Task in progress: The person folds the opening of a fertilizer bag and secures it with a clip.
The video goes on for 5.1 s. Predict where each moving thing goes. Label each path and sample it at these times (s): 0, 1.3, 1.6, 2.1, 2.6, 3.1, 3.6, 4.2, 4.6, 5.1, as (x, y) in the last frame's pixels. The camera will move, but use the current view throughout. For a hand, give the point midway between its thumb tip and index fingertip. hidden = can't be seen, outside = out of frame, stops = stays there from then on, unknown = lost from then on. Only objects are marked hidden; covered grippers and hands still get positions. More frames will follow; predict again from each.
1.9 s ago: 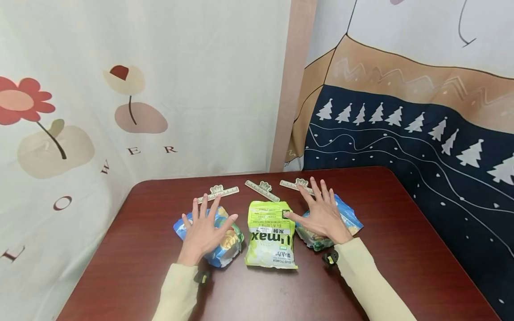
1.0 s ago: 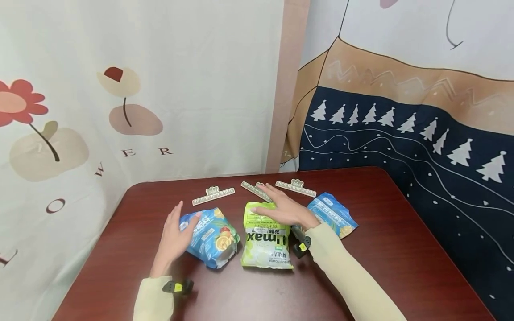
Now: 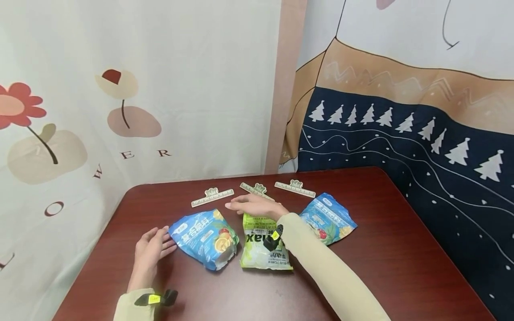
blue fertilizer bag: (208, 239) (206, 239) (206, 239) (207, 240) (208, 236) (208, 231) (210, 225) (206, 220) stops
left hand: (152, 228) (171, 245) (171, 245) (172, 241) (172, 230) (173, 218) (177, 209) stops
right hand: (221, 203) (209, 218) (211, 216) (211, 214) (215, 208) (218, 202) (225, 200) (227, 201) (226, 204) (229, 205)

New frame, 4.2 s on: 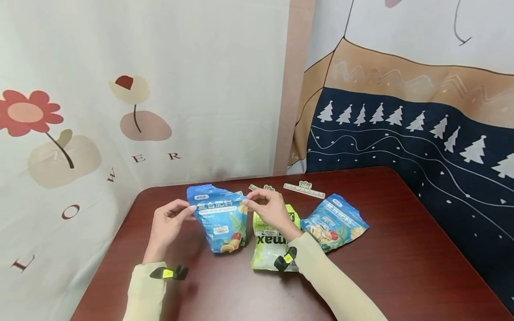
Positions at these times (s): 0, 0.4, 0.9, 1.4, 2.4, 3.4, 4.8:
left hand: (186, 206) (186, 208) (187, 209) (185, 206) (188, 208) (190, 212) (207, 211)
right hand: (237, 202) (236, 205) (239, 206) (238, 206) (231, 206) (234, 208) (221, 209)

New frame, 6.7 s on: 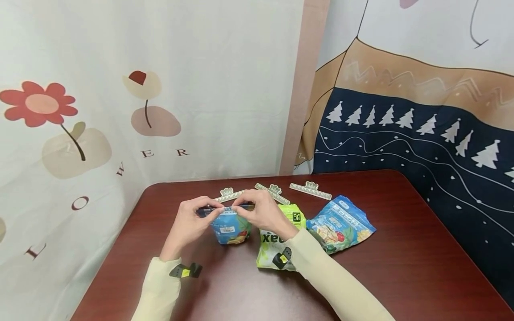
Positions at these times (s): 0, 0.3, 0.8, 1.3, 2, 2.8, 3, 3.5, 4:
left hand: (216, 209) (213, 209) (212, 210) (207, 210) (202, 211) (197, 212) (198, 212) (198, 204) (204, 189)
right hand: (226, 209) (229, 209) (230, 209) (232, 208) (236, 208) (240, 208) stops

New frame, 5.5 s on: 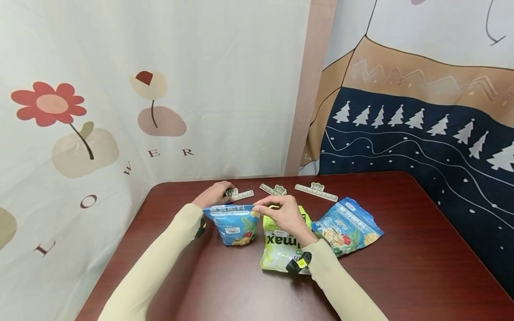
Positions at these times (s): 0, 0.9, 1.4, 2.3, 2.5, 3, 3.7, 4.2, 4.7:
cream crown-shaped bag clip: (234, 195) (236, 198) (231, 195) (216, 192) (213, 192) (212, 191) (213, 194) (212, 196) (215, 202)
left hand: (227, 195) (226, 192) (221, 193) (204, 188) (201, 188) (199, 187) (197, 190) (196, 192) (197, 198)

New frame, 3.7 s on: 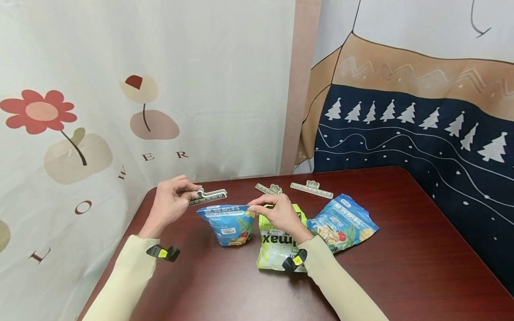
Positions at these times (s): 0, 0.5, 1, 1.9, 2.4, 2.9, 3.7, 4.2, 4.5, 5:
cream crown-shaped bag clip: (206, 195) (205, 197) (208, 203) (215, 206) (219, 207) (225, 207) stops
left hand: (191, 192) (189, 194) (191, 200) (199, 203) (204, 203) (211, 203) (218, 203) stops

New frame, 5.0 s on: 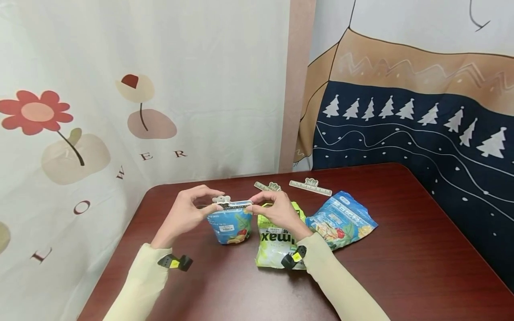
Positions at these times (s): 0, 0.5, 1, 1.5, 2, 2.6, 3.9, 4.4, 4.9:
blue fertilizer bag: (230, 224) (230, 223) (229, 224) (228, 224) (223, 223) (219, 231) (218, 240) stops
cream crown-shaped bag clip: (226, 204) (223, 205) (221, 204) (221, 203) (219, 199) (218, 202) (219, 215) (225, 214) (225, 214)
left hand: (215, 202) (199, 209) (194, 209) (194, 208) (191, 203) (190, 206) (191, 217) (211, 199) (236, 199)
right hand: (241, 206) (241, 207) (240, 207) (239, 206) (235, 202) (233, 206) (233, 212) (254, 196) (283, 197)

